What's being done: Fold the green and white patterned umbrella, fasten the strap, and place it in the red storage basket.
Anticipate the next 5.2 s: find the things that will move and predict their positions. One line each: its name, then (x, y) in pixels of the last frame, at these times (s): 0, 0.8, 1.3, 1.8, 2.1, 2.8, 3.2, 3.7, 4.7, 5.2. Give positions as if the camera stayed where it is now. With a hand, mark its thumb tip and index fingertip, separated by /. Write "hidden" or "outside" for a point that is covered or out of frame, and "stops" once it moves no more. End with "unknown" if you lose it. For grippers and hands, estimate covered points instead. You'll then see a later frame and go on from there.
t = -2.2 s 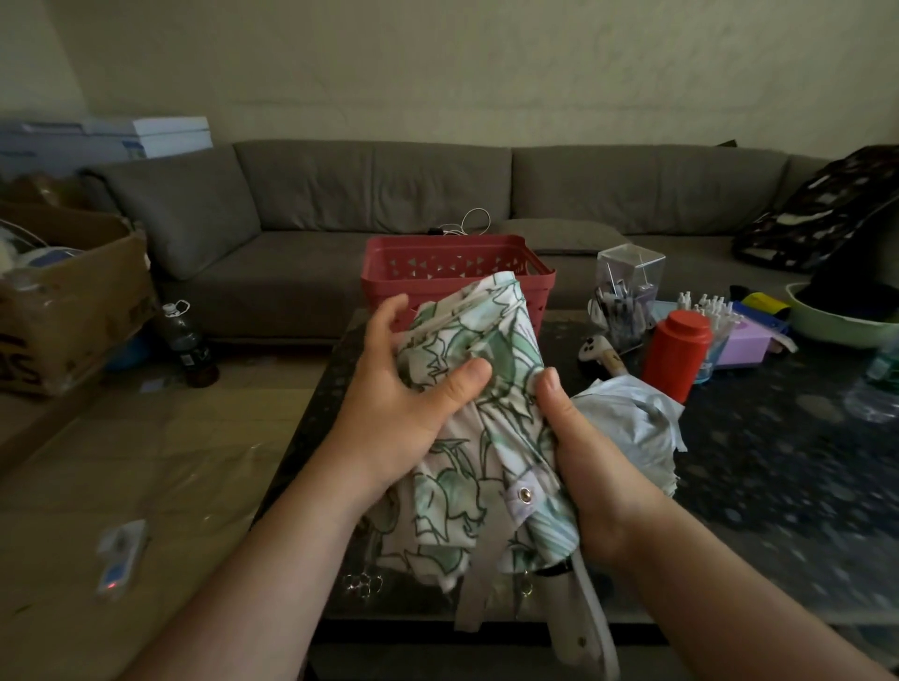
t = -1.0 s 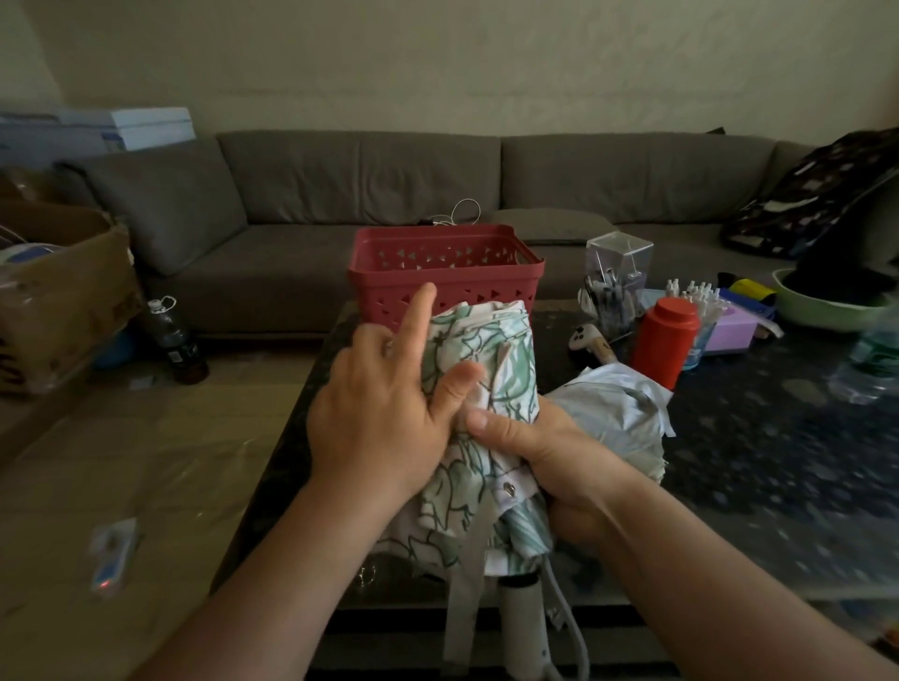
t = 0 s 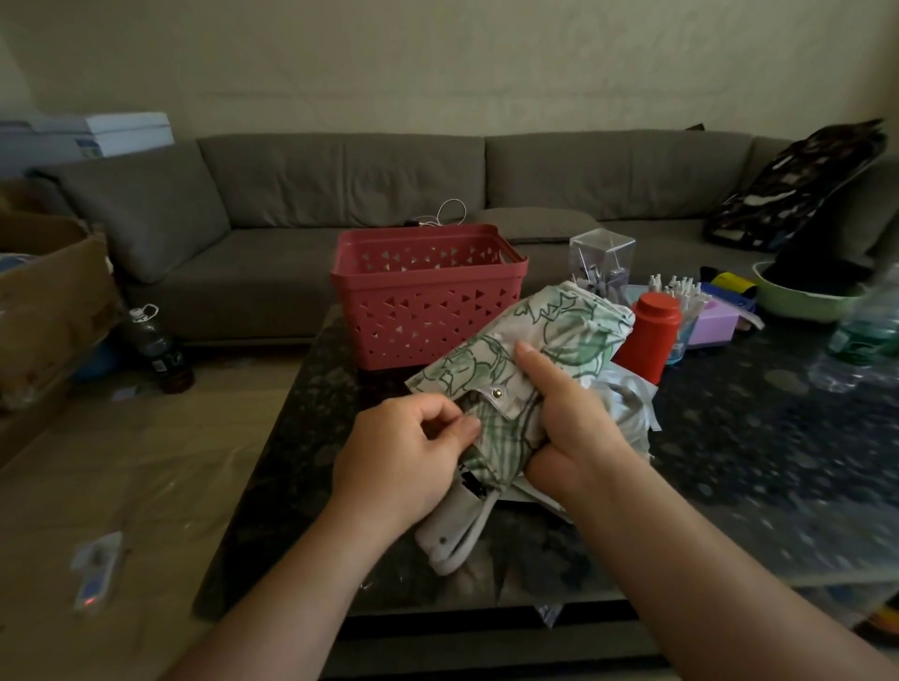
green and white patterned umbrella: (523, 393) (576, 369) (542, 393) (480, 421) (459, 427) (466, 436) (481, 465) (499, 447) (530, 461) (521, 454)
left hand: (475, 413)/(469, 431) (538, 516)/(529, 498) (451, 382)/(478, 359) (517, 435)/(401, 292) (494, 439)/(378, 303) (464, 377)/(391, 277) (449, 418)/(436, 316) (421, 360)/(432, 335) (499, 436)/(516, 346) (451, 382)/(476, 359)
right hand: (509, 349)/(496, 354) (577, 324)/(550, 329) (522, 349)/(528, 338) (467, 390)/(444, 353) (447, 402)/(439, 373) (466, 396)/(457, 368) (506, 436)/(471, 384) (530, 405)/(461, 383) (533, 405)/(458, 391) (531, 395)/(466, 377)

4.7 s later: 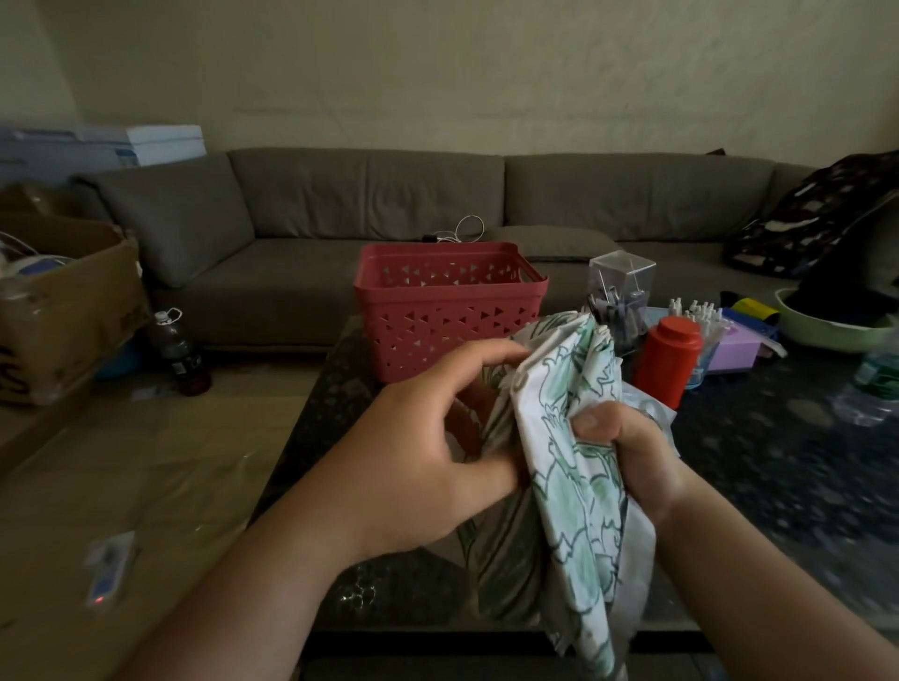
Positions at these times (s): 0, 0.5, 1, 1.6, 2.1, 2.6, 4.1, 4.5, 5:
green and white patterned umbrella: (555, 484) (544, 476) (531, 484) (510, 476) (501, 479) (524, 480) (545, 504) (541, 511) (540, 492)
left hand: (526, 458)/(547, 370) (476, 401)/(502, 380) (461, 433)/(470, 411) (437, 409)/(444, 390) (450, 406)/(473, 398) (444, 425)/(449, 410) (476, 494)/(503, 435) (478, 494)/(473, 484) (467, 435)/(472, 437)
right hand: (556, 427)/(482, 410) (555, 417)/(490, 396) (558, 448)/(495, 421) (535, 441)/(491, 410) (528, 445)/(465, 429) (544, 447)/(504, 409) (573, 477)/(508, 437) (570, 488)/(499, 445) (571, 457)/(507, 419)

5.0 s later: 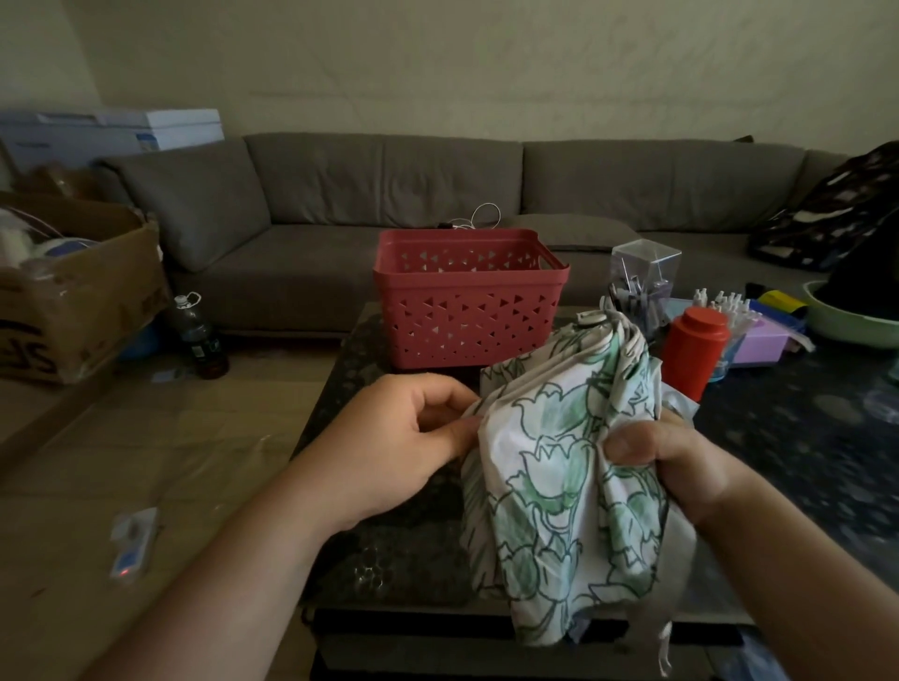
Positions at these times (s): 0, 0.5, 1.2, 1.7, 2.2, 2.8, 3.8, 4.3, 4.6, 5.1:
green and white patterned umbrella: (569, 477) (572, 461) (530, 468) (526, 464) (532, 456) (495, 519) (488, 508) (498, 511) (502, 500) (519, 472)
left hand: (495, 419)/(500, 421) (493, 402)/(481, 376) (461, 399)/(470, 420) (440, 369)/(445, 352) (551, 445)/(540, 363) (559, 395)/(543, 322) (517, 386)/(522, 363) (529, 374)/(527, 358) (534, 381)/(533, 348) (501, 377)/(509, 304)
right hand: (601, 443)/(534, 404) (604, 432)/(547, 389) (530, 420)/(553, 362) (531, 414)/(540, 375) (519, 399)/(522, 349) (491, 466)/(522, 323) (510, 518)/(503, 435) (520, 510)/(508, 433) (516, 511)/(507, 423) (534, 485)/(535, 396)

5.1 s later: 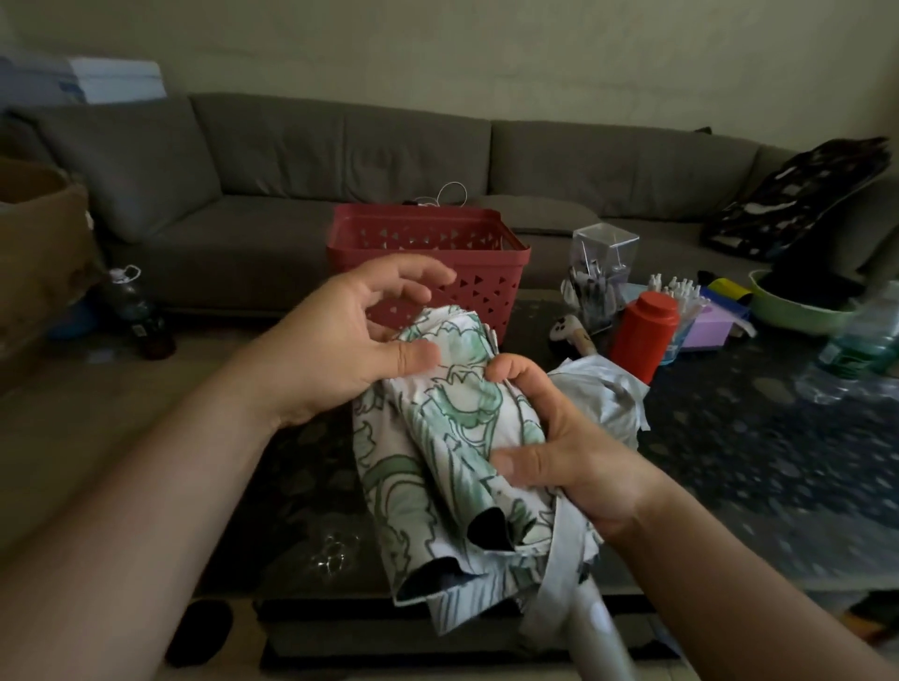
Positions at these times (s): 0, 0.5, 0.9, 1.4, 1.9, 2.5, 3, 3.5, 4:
green and white patterned umbrella: (464, 456) (463, 414) (454, 409) (437, 406) (455, 417) (506, 384) (525, 372) (505, 381) (447, 437)
left hand: (449, 359)/(458, 282) (439, 396)/(429, 288) (400, 353)/(406, 263) (413, 311)/(399, 310) (412, 337)/(419, 343) (498, 397)/(449, 384) (480, 392)/(453, 371) (471, 368)/(476, 355) (457, 342)/(404, 243)
right hand: (479, 470)/(484, 378) (487, 425)/(484, 338) (468, 439)/(473, 336) (444, 446)/(463, 319) (460, 451)/(474, 320) (498, 386)/(548, 275) (514, 362)/(584, 266) (494, 372)/(559, 270) (460, 448)/(461, 300)

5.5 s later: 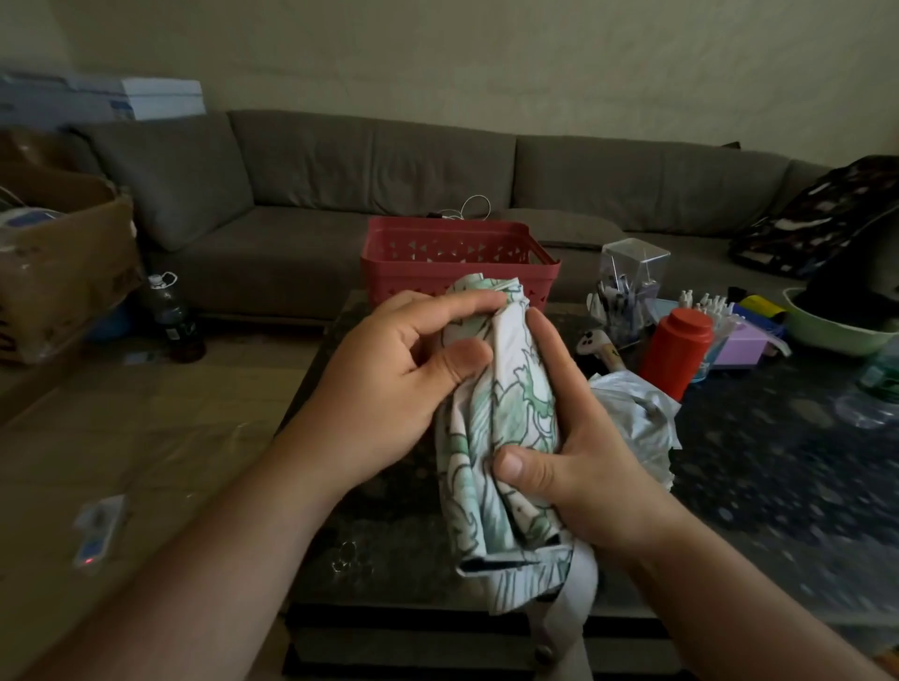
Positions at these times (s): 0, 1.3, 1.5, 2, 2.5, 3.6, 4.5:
green and white patterned umbrella: (499, 442) (533, 418) (510, 435) (502, 433) (505, 427) (552, 389) (526, 441)
left hand: (493, 337)/(507, 294) (494, 342)/(495, 309) (486, 319)/(484, 274) (448, 324)/(456, 322) (467, 317)/(459, 341) (541, 391)/(488, 356) (498, 387)/(461, 348)
right hand: (493, 466)/(525, 317) (542, 397)/(550, 306) (500, 441)/(519, 311) (499, 447)/(529, 307) (474, 445)/(524, 303) (532, 406)/(598, 273) (522, 473)/(524, 312)

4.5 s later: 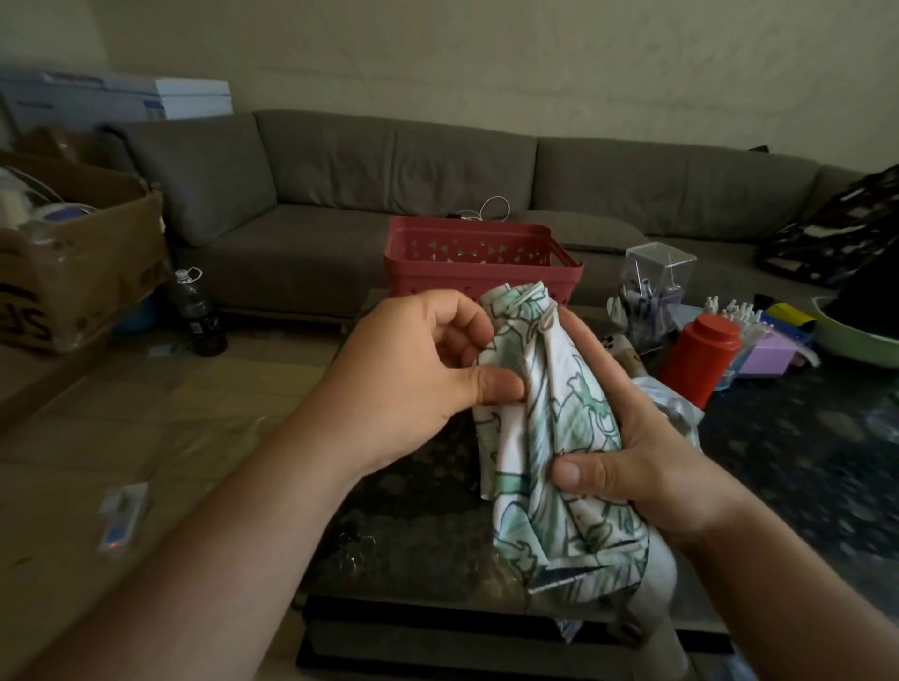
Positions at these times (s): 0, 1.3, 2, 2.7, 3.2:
green and white patterned umbrella: (555, 442) (586, 390) (583, 401) (528, 416) (541, 394)
left hand: (529, 387)/(492, 347) (525, 415)/(545, 378) (519, 420)/(538, 422) (564, 372)/(570, 300) (564, 398)/(569, 300)
right hand: (550, 474)/(555, 313) (570, 369)/(635, 280) (570, 368)/(586, 307) (475, 425)/(518, 309) (576, 317)/(540, 275)

